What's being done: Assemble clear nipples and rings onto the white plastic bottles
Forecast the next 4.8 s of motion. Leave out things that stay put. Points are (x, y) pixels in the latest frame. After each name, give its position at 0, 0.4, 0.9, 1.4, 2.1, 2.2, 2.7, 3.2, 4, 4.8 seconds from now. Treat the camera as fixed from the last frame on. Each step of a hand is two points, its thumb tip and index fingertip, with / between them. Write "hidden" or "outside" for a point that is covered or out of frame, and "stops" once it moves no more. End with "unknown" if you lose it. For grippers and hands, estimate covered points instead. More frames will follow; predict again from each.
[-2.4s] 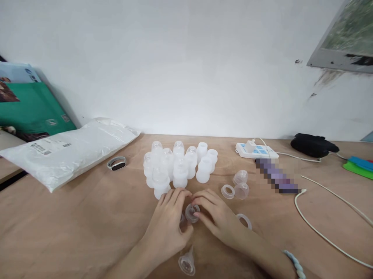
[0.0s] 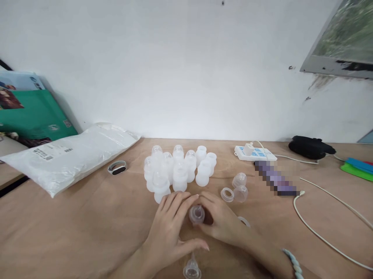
white plastic bottle: (203, 174) (203, 174) (202, 177) (192, 204) (192, 217) (191, 218) (191, 219) (188, 208) (197, 219) (191, 209)
clear screw ring: (197, 214) (211, 161) (205, 168) (201, 189) (207, 187) (207, 187) (208, 190) (201, 186) (212, 201) (205, 191)
clear silicone nipple: (197, 212) (213, 158) (207, 165) (203, 185) (213, 179) (213, 180) (214, 183) (206, 179) (218, 196) (210, 184)
left hand: (210, 248)/(200, 198) (202, 242)/(197, 208) (195, 224)/(198, 208) (190, 212)/(193, 191) (191, 202)/(204, 197) (190, 203)/(205, 205) (192, 208)/(204, 204) (190, 204)/(191, 186) (200, 231)/(205, 204) (195, 218)/(195, 193)
right hand: (196, 222)/(193, 210) (212, 163)/(213, 152) (204, 174)/(205, 164) (198, 199)/(203, 184) (213, 194)/(210, 180) (213, 197)/(209, 180) (212, 199)/(211, 184) (223, 170)/(221, 175) (201, 203)/(208, 201) (240, 172)/(238, 172)

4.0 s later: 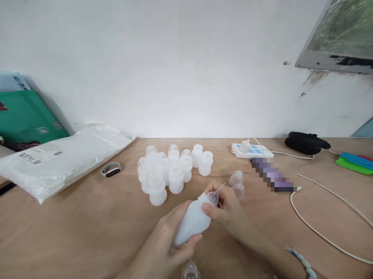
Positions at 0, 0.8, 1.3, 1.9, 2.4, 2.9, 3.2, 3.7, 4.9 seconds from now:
white plastic bottle: (193, 221) (187, 211) (185, 209) (185, 212) (186, 216) (187, 219) (186, 218) (186, 219) (186, 222)
clear screw ring: (208, 201) (201, 192) (200, 191) (199, 195) (201, 198) (201, 200) (200, 201) (200, 201) (202, 205)
clear silicone nipple: (214, 196) (206, 184) (207, 184) (206, 187) (208, 191) (208, 193) (207, 196) (207, 196) (209, 200)
clear dome cap: (238, 177) (237, 176) (215, 183) (209, 186) (211, 189) (211, 192) (210, 194) (210, 194) (210, 198)
left hand: (197, 233)/(201, 204) (191, 220)/(190, 195) (190, 215)/(190, 196) (191, 217)/(192, 196) (192, 221)/(191, 195) (184, 226)/(191, 199) (184, 226)/(189, 198) (187, 225)/(191, 198) (187, 225)/(189, 198)
right hand: (196, 204)/(205, 202) (237, 170)/(236, 170) (218, 183)/(212, 171) (211, 191)/(204, 171) (185, 231)/(211, 169) (182, 236)/(204, 179) (183, 233)/(203, 183) (184, 232)/(203, 184) (182, 239)/(209, 185)

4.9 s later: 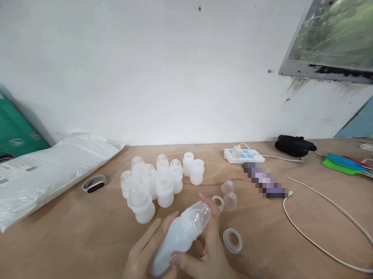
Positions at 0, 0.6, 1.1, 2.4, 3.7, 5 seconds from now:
white plastic bottle: (172, 246) (175, 234) (196, 199) (181, 187) stops
clear screw ring: (191, 223) (192, 218) (199, 190) (181, 178) stops
clear screw ring: (217, 203) (217, 203) (217, 203) (217, 203) (177, 238) (184, 239)
clear silicone nipple: (198, 216) (199, 212) (202, 183) (182, 171) stops
clear silicone nipple: hidden hidden (163, 246) (163, 245) (178, 235) (185, 235)
clear dome cap: (200, 215) (201, 210) (202, 181) (182, 171) stops
left hand: (175, 248)/(177, 215) (172, 239)/(178, 209) (170, 242)/(180, 220) (156, 246)/(174, 232) (179, 245)/(178, 231) (189, 251)/(183, 236)
right hand: (169, 266)/(200, 197) (172, 249)/(201, 191) (196, 200)/(199, 189) (218, 178)/(212, 178) (180, 234)/(176, 235) (187, 252)/(186, 232)

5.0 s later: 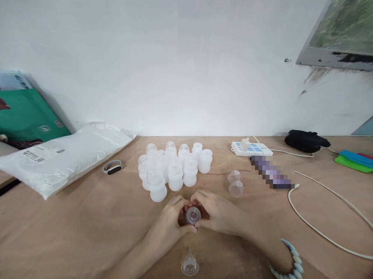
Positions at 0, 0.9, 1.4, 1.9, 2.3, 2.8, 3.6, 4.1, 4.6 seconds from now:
white plastic bottle: (197, 152) (197, 152) (196, 153) (212, 136) (193, 202) (187, 211) (192, 208) stops
clear screw ring: (194, 215) (201, 142) (197, 146) (235, 128) (209, 186) (209, 199) stops
clear silicone nipple: (194, 214) (203, 139) (200, 143) (242, 125) (216, 181) (216, 193) stops
left hand: (197, 227)/(191, 215) (193, 226)/(186, 213) (193, 226)/(188, 212) (194, 217)/(191, 203) (190, 204)/(193, 193) (180, 196)/(189, 221) (194, 216)/(192, 200) (191, 207)/(188, 200) (194, 206)/(190, 201)
right hand: (195, 228)/(194, 211) (201, 146)/(202, 137) (198, 151)/(200, 143) (228, 135)/(242, 130) (210, 196)/(213, 183) (209, 214)/(204, 190) (207, 194)/(218, 207) (210, 195)/(208, 182) (215, 183)/(208, 182)

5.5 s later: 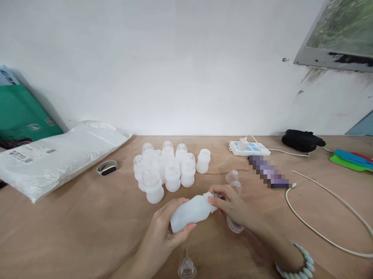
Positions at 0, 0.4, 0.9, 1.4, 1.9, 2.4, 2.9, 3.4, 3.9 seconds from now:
white plastic bottle: (191, 212) (186, 204) (184, 201) (183, 202) (187, 212) (192, 207) (206, 179) (200, 170) (200, 169)
clear screw ring: (210, 201) (205, 193) (202, 190) (201, 189) (205, 195) (207, 191) (209, 171) (202, 162) (202, 161)
clear silicone nipple: (217, 198) (213, 188) (209, 185) (208, 184) (212, 190) (212, 185) (211, 165) (203, 156) (203, 156)
clear dome cap: (235, 188) (235, 188) (223, 174) (210, 184) (212, 190) (213, 184) (211, 164) (203, 156) (203, 155)
left hand: (193, 221)/(192, 204) (191, 211)/(188, 197) (188, 208)/(184, 196) (188, 209)/(184, 197) (191, 218)/(187, 205) (196, 225)/(191, 198) (191, 225)/(191, 199) (193, 226)/(198, 216) outside/(194, 274)
right hand: (204, 198)/(214, 207) (230, 169)/(237, 179) (227, 170)/(227, 171) (207, 192)/(208, 176) (188, 225)/(207, 182) (199, 209)/(210, 173) (208, 183)/(210, 171) (207, 177)/(208, 180) (212, 158)/(206, 155)

